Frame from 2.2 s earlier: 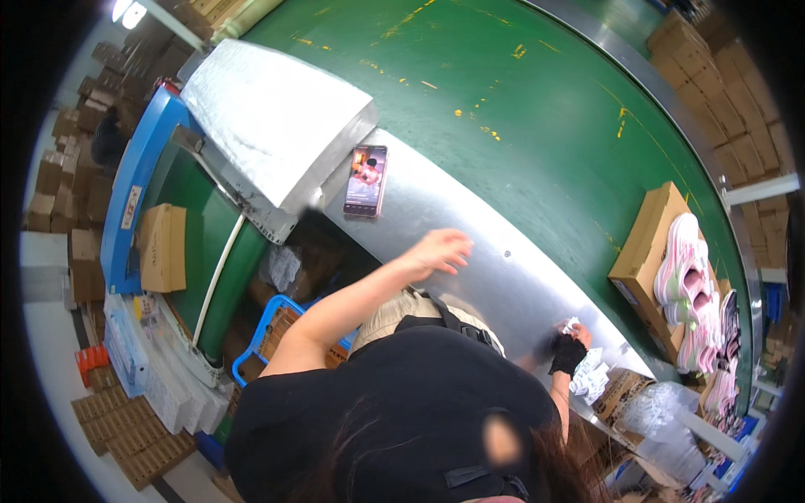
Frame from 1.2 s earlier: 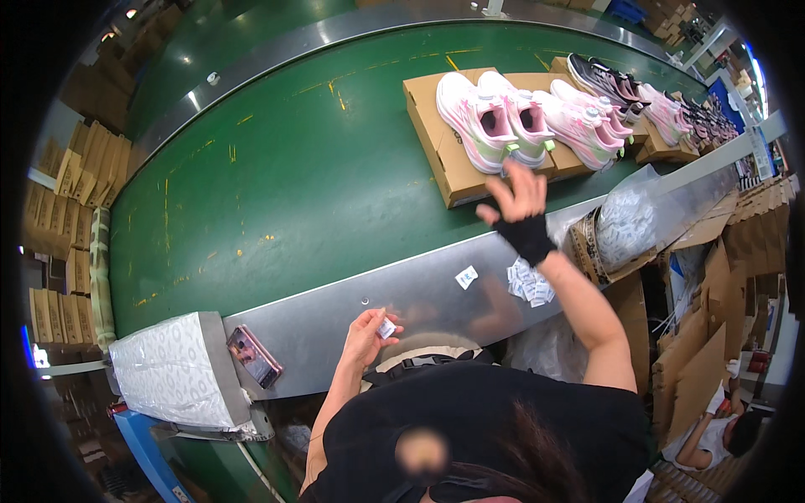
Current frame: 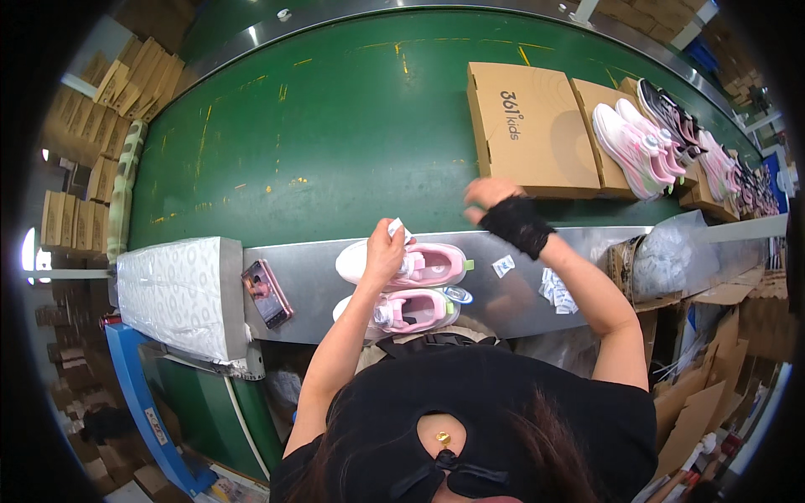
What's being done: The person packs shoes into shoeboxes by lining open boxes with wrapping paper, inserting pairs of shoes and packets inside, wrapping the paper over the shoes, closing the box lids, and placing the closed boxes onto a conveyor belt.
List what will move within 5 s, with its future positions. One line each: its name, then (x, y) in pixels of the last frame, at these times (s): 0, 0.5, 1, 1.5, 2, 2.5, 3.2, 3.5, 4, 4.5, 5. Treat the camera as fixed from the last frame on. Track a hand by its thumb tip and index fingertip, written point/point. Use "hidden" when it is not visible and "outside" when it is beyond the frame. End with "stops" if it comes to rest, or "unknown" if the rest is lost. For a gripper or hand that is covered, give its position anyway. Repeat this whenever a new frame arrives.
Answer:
brown cardboard shoebox: (531, 130) (449, 162) (343, 216) stops
pink and white sneaker: (402, 311) (402, 311) (402, 311) (402, 311) (402, 311) (402, 311) (402, 311) (402, 311) (359, 207) hidden hidden
patterned white wrapping paper sheet: hidden hidden hidden (181, 297) (150, 293) (251, 171) (428, 139) (454, 142) (439, 147) (383, 126) (393, 136)
small white desiccant packet: (399, 230) (369, 228) (338, 225) (338, 225) (338, 225) (338, 225) (338, 225) (338, 225) hidden hidden hidden
left hand: (402, 227)/(401, 227) (435, 191)/(432, 175) (311, 225)/(304, 218) (212, 302)/(202, 301) (125, 308)/(131, 310) (287, 78)/(304, 86) (289, 183)/(267, 188) (294, 174)/(310, 182) (289, 207)/(291, 208) (334, 189)/(334, 157) (370, 195)/(358, 165)
right hand: (471, 216)/(471, 200) (540, 202)/(553, 178) (557, 239)/(544, 243) (532, 238)/(527, 237) (525, 219)/(523, 216) (353, 172)/(355, 151) (612, 197)/(606, 214) (514, 270)/(534, 244) (396, 223)/(411, 238) (369, 212)/(373, 204) (433, 282)/(443, 272)

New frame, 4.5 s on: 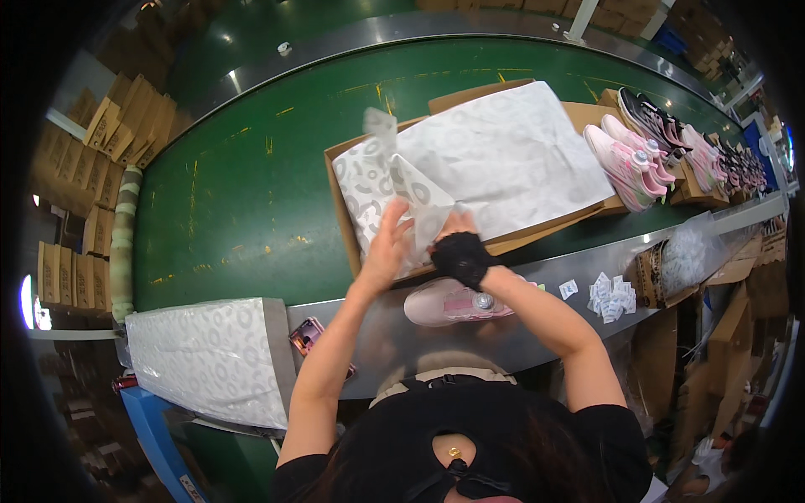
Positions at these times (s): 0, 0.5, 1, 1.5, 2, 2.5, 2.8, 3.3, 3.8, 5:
brown cardboard shoebox: (459, 182) (459, 182) (459, 182) (459, 182) (414, 170) (355, 209) (316, 257) (204, 420) (230, 498) (230, 498)
pink and white sneaker: (455, 303) (461, 300) (422, 273) (387, 185) (407, 187) hidden hidden hidden hidden hidden
pink and white sneaker: (619, 167) (619, 167) (619, 167) (619, 167) (619, 167) (619, 167) (619, 167) (619, 167) (619, 167) (584, 165)
pink and white sneaker: (638, 151) (638, 151) (638, 151) (638, 151) (638, 151) (638, 151) (638, 151) (638, 151) (638, 151) (613, 146)
patterned white wrapping paper sheet: (472, 170) (454, 174) (436, 177) (436, 177) (436, 177) hidden hidden hidden hidden hidden
small white desiccant packet: (567, 289) (567, 289) (567, 289) (567, 289) (567, 289) (567, 289) (567, 289) (567, 289) hidden (445, 325)
left hand: (413, 237)/(398, 200) (426, 235)/(409, 205) (433, 301)/(409, 258) (387, 189)/(393, 191) (313, 229)/(324, 222) (327, 234)/(345, 231) (293, 269)/(316, 255) (218, 471)/(213, 445) (269, 380)/(278, 363) (456, 327)/(456, 333)
right hand: (432, 253)/(433, 245) (507, 314)/(517, 303) (454, 285)/(456, 278) (482, 298)/(486, 285) (478, 234)/(485, 213) (457, 243)/(426, 221) (440, 241)/(395, 218) (508, 283)/(500, 259) (562, 287)/(559, 279) (605, 195)/(610, 167)

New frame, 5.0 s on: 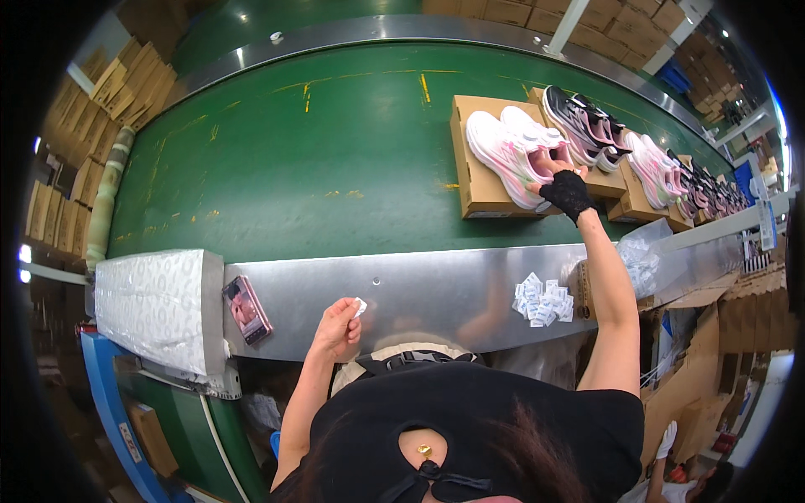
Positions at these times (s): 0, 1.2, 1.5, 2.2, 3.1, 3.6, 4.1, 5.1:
brown cardboard shoebox: (493, 161) (433, 179) (348, 174) stops
pink and white sneaker: (506, 157) (377, 283) stops
pink and white sneaker: (538, 138) (380, 328) (380, 328) (380, 328) (380, 328) (380, 328) (380, 328) (385, 172)
patterned white wrapping paper sheet: hidden hidden hidden (159, 303) (203, 218) (373, 148) (406, 156) (392, 164)
small white desiccant packet: (360, 306) (392, 199) (359, 211) (292, 239) (292, 239) (292, 239) (292, 239) hidden
left hand: (358, 301)/(358, 308) (397, 205)/(392, 200) (357, 227)/(350, 224) (193, 309)/(178, 305) (170, 169)/(181, 172) (341, 190)/(322, 164) (266, 171)/(278, 197) (284, 238)/(283, 238)
right hand: (532, 190)/(542, 164) (493, 213)/(509, 183) (513, 251)/(506, 253) (506, 276)/(503, 277) (319, 284)/(313, 230) (538, 169)/(536, 169) (576, 217)/(577, 226) (385, 187)/(396, 190)

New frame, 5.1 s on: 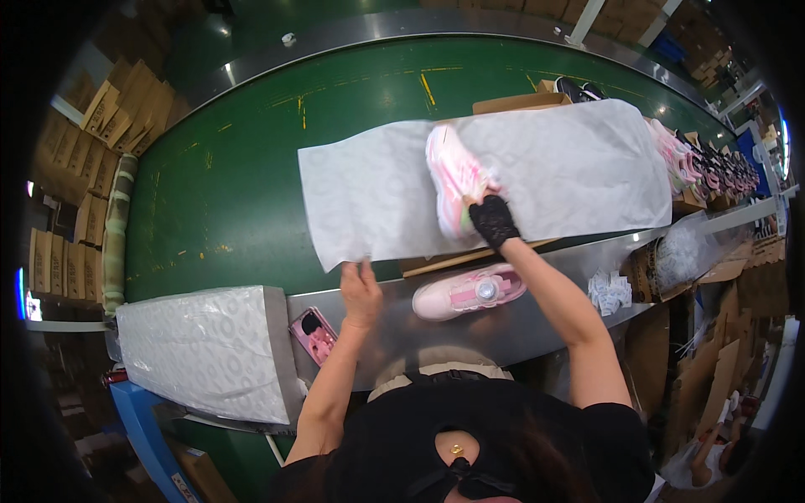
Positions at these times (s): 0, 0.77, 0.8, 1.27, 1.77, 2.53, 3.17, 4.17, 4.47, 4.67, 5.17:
brown cardboard shoebox: (459, 258) (459, 258) (459, 258) (459, 258) (459, 258) (363, 208) (249, 313) (248, 498) stops
pink and white sneaker: (469, 293) (469, 293) (466, 294) (431, 268) (384, 175) hidden hidden hidden hidden hidden hidden
patterned white wrapping paper sheet: (491, 176) (456, 176) (456, 177) (447, 178) (447, 178) hidden hidden hidden hidden hidden hidden
left hand: (362, 261)/(359, 261) (423, 236)/(413, 208) (424, 235)/(413, 206) (426, 308)/(406, 254) (384, 191)/(386, 188) (348, 239)/(345, 238) (254, 284)/(277, 265) (241, 394)/(249, 378) (385, 307)/(391, 302) (452, 298)/(453, 296) (512, 299)/(500, 286)
right hand: (466, 195)/(472, 197) (520, 269)/(528, 258) (516, 284)/(524, 272) (446, 289)/(454, 279) (471, 299)/(473, 287) (456, 249)/(437, 229) (431, 239)/(415, 193) (457, 323)/(450, 300) (524, 297)/(526, 283) (573, 282)/(580, 270) (539, 296)/(538, 290)

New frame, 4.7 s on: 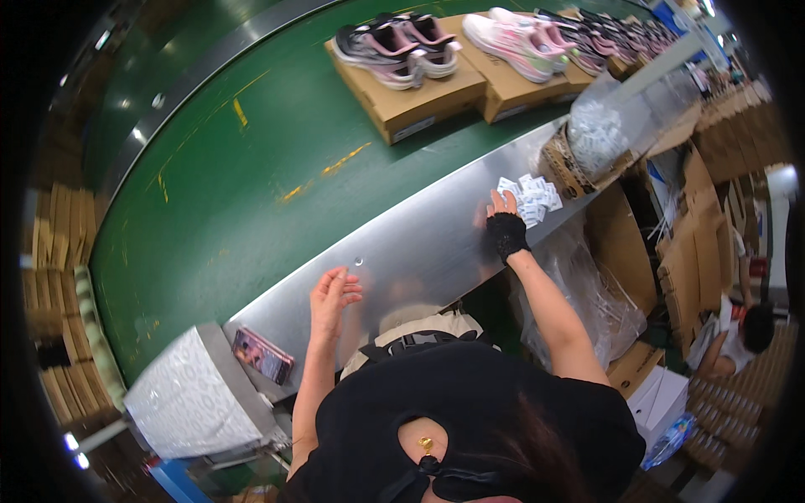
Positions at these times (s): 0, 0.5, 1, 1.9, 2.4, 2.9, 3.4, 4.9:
brown cardboard shoebox: (405, 88) (405, 88) (405, 88) (405, 88) (381, 92) (363, 147) stops
black and pink sneaker: (376, 55) (376, 55) (364, 54) (345, 257) (357, 260) stops
black and pink sneaker: (419, 43) (419, 43) (405, 32) (365, 301) (388, 298) stops
small white desiccant packet: hidden (436, 241) (395, 277) (299, 226) (335, 210) (325, 224) (314, 237) (314, 237)
left hand: (341, 273)/(347, 269) (401, 252)/(396, 242) (391, 249)/(398, 257) (299, 235)/(304, 241) (331, 213)/(333, 222) (314, 203)/(315, 213) (297, 324)/(290, 319) (239, 179)/(216, 151)
right hand: (487, 208)/(491, 193) (440, 236)/(438, 231) (404, 91)/(398, 58) (402, 271)/(393, 257) (405, 133)/(384, 100) (487, 146)/(478, 155) (467, 188)/(469, 194) (298, 142)/(297, 128)

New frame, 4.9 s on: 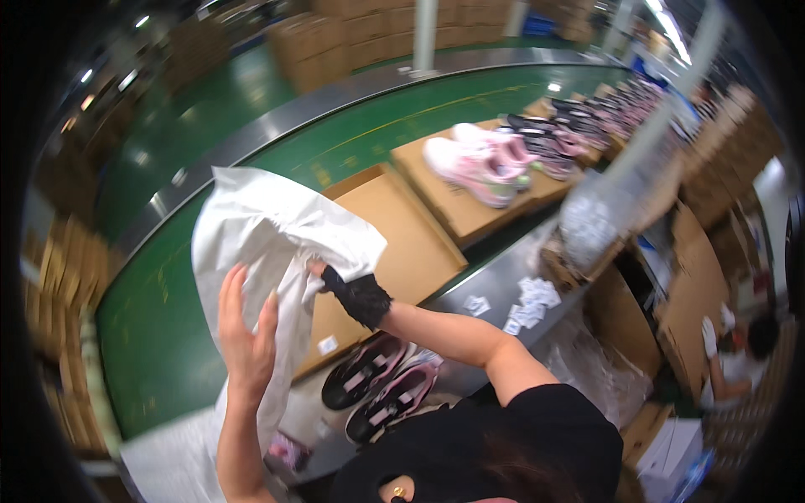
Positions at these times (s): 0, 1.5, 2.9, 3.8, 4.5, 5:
brown cardboard shoebox: (377, 251) (377, 251) (377, 251) (330, 287) (322, 283) (306, 270)
black and pink sneaker: (367, 370) (367, 370) (342, 397) (285, 307) hidden hidden
black and pink sneaker: (392, 399) (296, 275) hidden hidden hidden hidden
patterned white wrapping paper sheet: (270, 258) (285, 295) (236, 335) (236, 335) hidden hidden
left hand: (265, 304)/(241, 273) (211, 357)/(212, 355) (354, 420)/(323, 385) (282, 315)/(287, 321) (253, 353)/(260, 356) (218, 339)/(246, 332)
right hand: (315, 267)/(313, 252) (321, 304)/(326, 301) (363, 402)/(351, 387) (349, 361)/(348, 355) (365, 334)/(328, 320) (334, 304)/(289, 290)

